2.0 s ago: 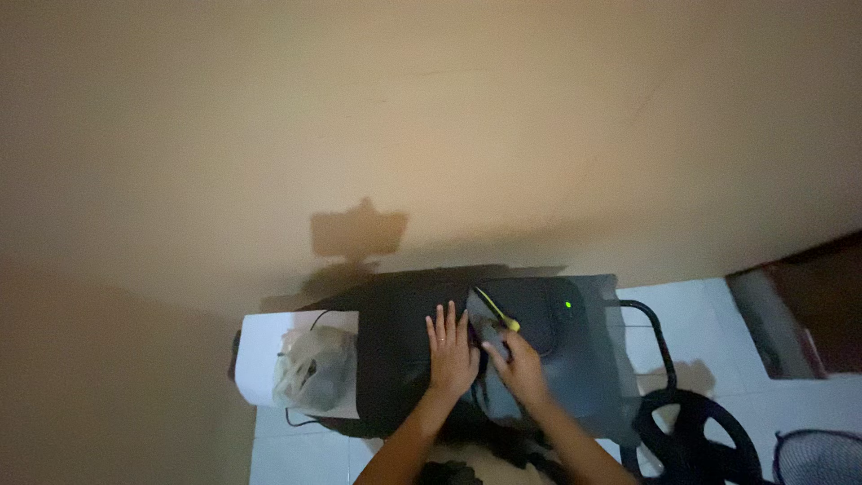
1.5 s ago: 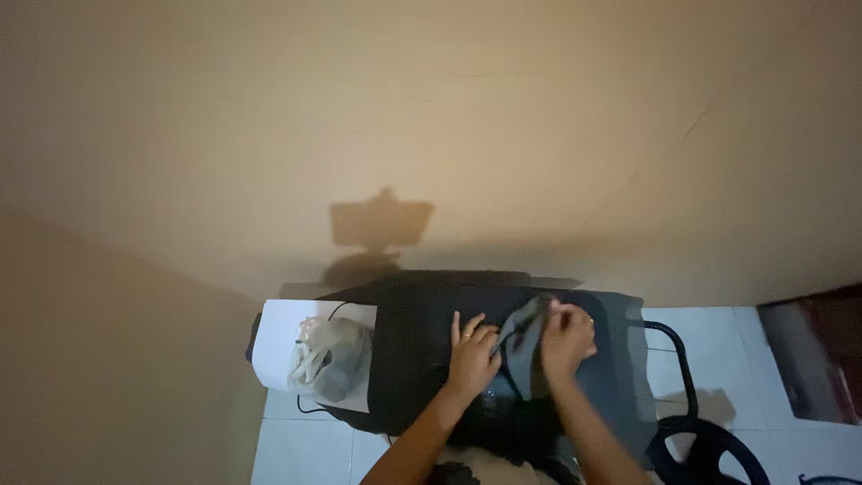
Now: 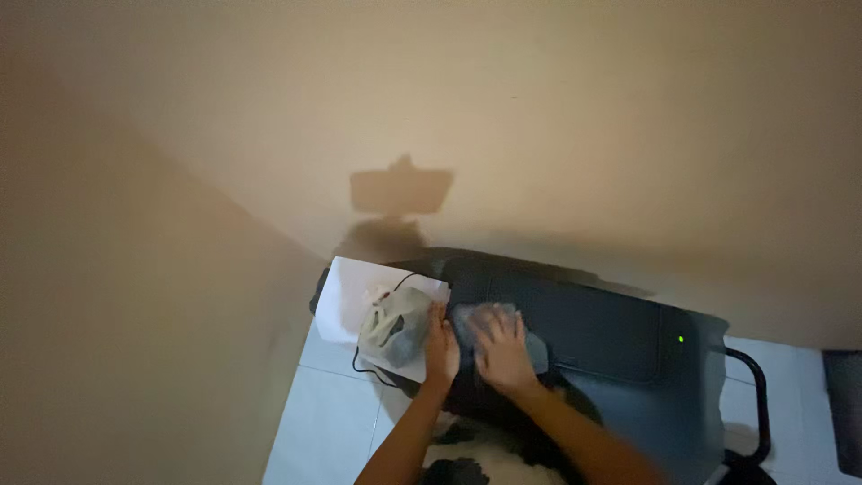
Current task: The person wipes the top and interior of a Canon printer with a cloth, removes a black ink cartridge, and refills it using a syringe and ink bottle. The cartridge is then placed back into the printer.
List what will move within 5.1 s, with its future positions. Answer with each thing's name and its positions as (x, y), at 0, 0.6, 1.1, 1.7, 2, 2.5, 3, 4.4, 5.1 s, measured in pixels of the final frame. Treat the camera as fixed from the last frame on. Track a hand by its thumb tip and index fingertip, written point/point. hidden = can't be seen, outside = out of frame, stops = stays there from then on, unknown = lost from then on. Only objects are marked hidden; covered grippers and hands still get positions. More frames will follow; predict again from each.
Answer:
gray cleaning cloth: (496, 334) (487, 293) (475, 344) (481, 306) (476, 321) (508, 375) (606, 382) (636, 380) (658, 329)
left hand: (446, 320)/(439, 302) (440, 325)/(437, 306) (428, 316)/(430, 300) (435, 319)/(433, 301) (442, 320)/(436, 301) (468, 310)/(455, 293) (515, 334)/(500, 301) (601, 361)/(595, 316) (555, 353)/(576, 322)
right hand: (479, 355)/(471, 320) (465, 298)/(468, 264) (453, 359)/(451, 321) (460, 313)/(465, 278) (453, 327)/(456, 293) (481, 395)/(478, 355) (585, 377)/(609, 347) (617, 380)/(642, 357) (645, 321)/(660, 294)

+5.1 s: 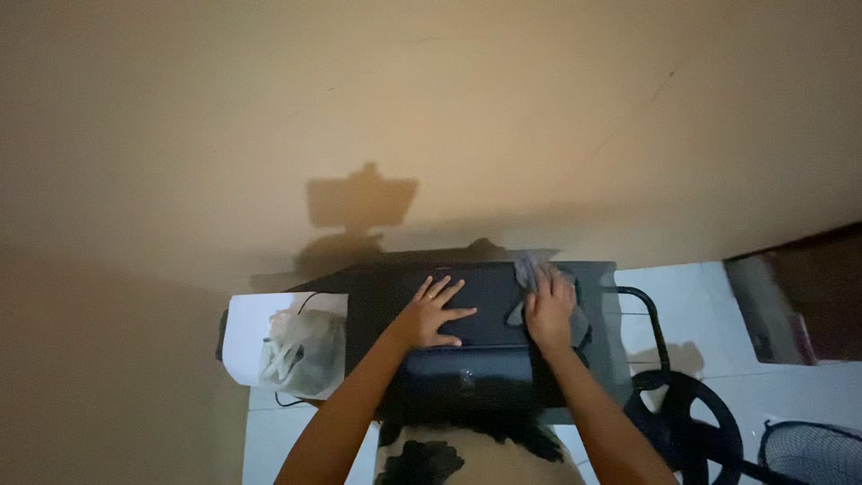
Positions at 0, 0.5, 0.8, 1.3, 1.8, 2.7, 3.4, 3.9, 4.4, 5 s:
gray cleaning cloth: (547, 298) (563, 310) (521, 282) (506, 258) (481, 268) (456, 267) (457, 276) (446, 262) (439, 264) (430, 249)
black printer paper tray flap: (471, 304) (479, 277) (468, 261) (468, 260) (464, 259) (467, 258) (469, 253) (470, 252) stops
left hand: (461, 348)/(475, 312) (459, 292)/(471, 274) (454, 227)/(447, 221) (383, 262)/(381, 253) (380, 261)/(380, 250) (385, 265)/(382, 251) (388, 262)/(384, 248) stops
right hand: (535, 294)/(541, 265) (567, 324)/(586, 298) (515, 293)/(519, 273) (482, 276)/(472, 248) (463, 276)/(456, 249) (445, 268)/(442, 238) (440, 276)/(438, 250) (430, 262)/(425, 235) (419, 267)/(413, 238) (413, 254)/(405, 224)

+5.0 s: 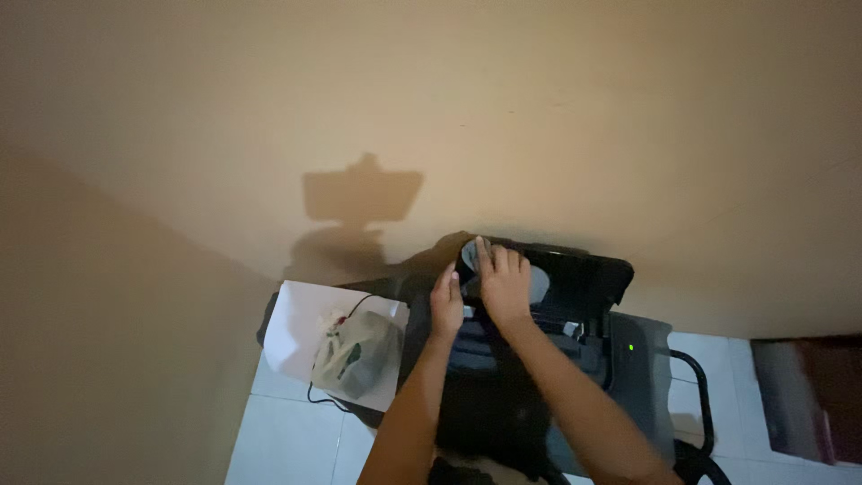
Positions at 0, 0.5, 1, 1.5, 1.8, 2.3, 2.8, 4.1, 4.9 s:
gray cleaning cloth: (504, 272) (507, 297) (554, 287) (553, 309) (564, 301) (579, 293) (588, 295) (547, 361) (511, 336)
left hand: (455, 273)/(454, 263) (456, 280)/(455, 263) (451, 280)/(448, 265) (456, 274)/(448, 262) (495, 305)/(468, 283) (533, 353)/(522, 326) (532, 353)/(525, 329) (456, 356)/(445, 333) (436, 362)/(425, 325)
right hand: (486, 273)/(484, 243) (483, 306)/(472, 284) (546, 293)/(545, 268) (544, 308)/(545, 280) (559, 305)/(555, 282) (572, 295)/(568, 272) (579, 299)/(579, 270) (520, 350)/(532, 328) (503, 332)/(505, 310)

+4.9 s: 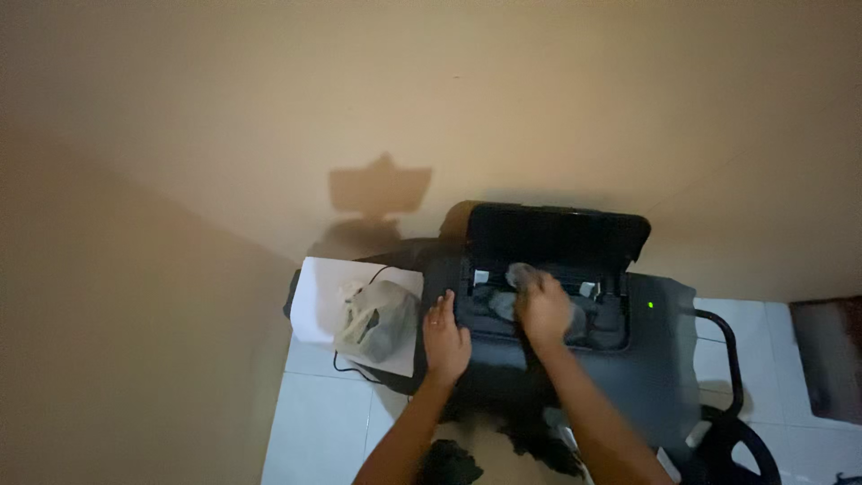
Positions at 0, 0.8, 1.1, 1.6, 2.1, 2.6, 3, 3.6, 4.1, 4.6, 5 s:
gray cleaning cloth: (533, 299) (510, 312) (517, 333) (561, 349) (557, 337) (566, 336) (535, 334) (560, 319) (588, 344) (638, 352) (635, 352)
left hand: (459, 326)/(447, 291) (454, 330)/(449, 291) (458, 337)/(456, 299) (466, 336)/(463, 300) (468, 336)/(466, 304) (470, 334)/(470, 304) (472, 338)/(472, 307) (476, 341)/(477, 310) (497, 349)/(499, 317) (577, 370)/(577, 332) (591, 378)/(586, 329)
right hand: (525, 296)/(527, 274) (478, 307)/(471, 290) (486, 343)/(481, 319) (531, 359)/(526, 337) (524, 326)/(522, 312) (538, 326)/(537, 307) (511, 322)/(510, 312) (528, 311)/(536, 291) (567, 329)/(570, 311) (617, 327)/(622, 306) (605, 335)/(607, 314)

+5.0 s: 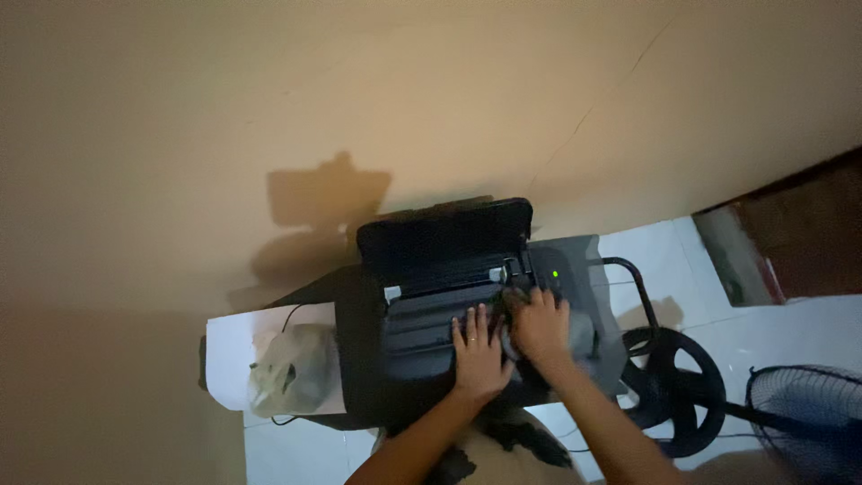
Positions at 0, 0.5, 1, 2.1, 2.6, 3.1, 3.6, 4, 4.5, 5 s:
gray cleaning cloth: (545, 325) (556, 314) (553, 289) (554, 265) (537, 373) (544, 372) (574, 296) (581, 231) (546, 299) (540, 299)
black Canon printer top cover: (457, 358) (457, 358) (457, 358) (457, 358) (457, 358) (470, 338) (479, 287) (474, 236) (468, 216) (455, 224)
left hand: (513, 361)/(498, 315) (519, 358)/(506, 309) (520, 349)/(506, 317) (507, 351)/(501, 317) (482, 382)/(504, 333) (488, 402)/(516, 320) (489, 305)/(504, 248) (474, 236)/(465, 211) (466, 201)/(457, 167) (507, 329)/(487, 301)
right hand: (516, 316)/(514, 295) (529, 294)/(534, 283) (529, 270)/(532, 258) (546, 270)/(555, 248) (515, 410)/(507, 373) (527, 404)/(507, 382) (534, 331)/(516, 298) (528, 232)/(511, 213) (537, 321)/(551, 286) (523, 305)/(531, 281)

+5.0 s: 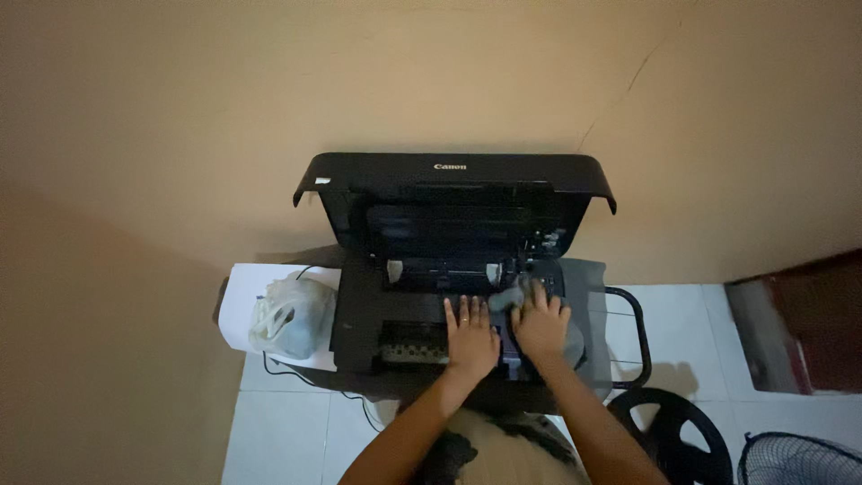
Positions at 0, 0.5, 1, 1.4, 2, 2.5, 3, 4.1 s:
gray cleaning cloth: (533, 310) (527, 280) (527, 337) (542, 294) (445, 323) (381, 291) (369, 287) (444, 248)
left hand: (494, 330)/(480, 300) (494, 336)/(477, 304) (509, 342)/(484, 307) (499, 346)/(486, 307) (402, 328)/(389, 300) (338, 314)/(344, 314) (324, 243)/(321, 225) (357, 227)/(345, 214)
right hand: (515, 312)/(527, 292) (514, 289)/(527, 276) (517, 347)/(529, 329) (535, 293)/(545, 282) (440, 330)/(440, 317) (370, 295)/(371, 282) (379, 305)/(373, 290) (438, 270)/(429, 252)

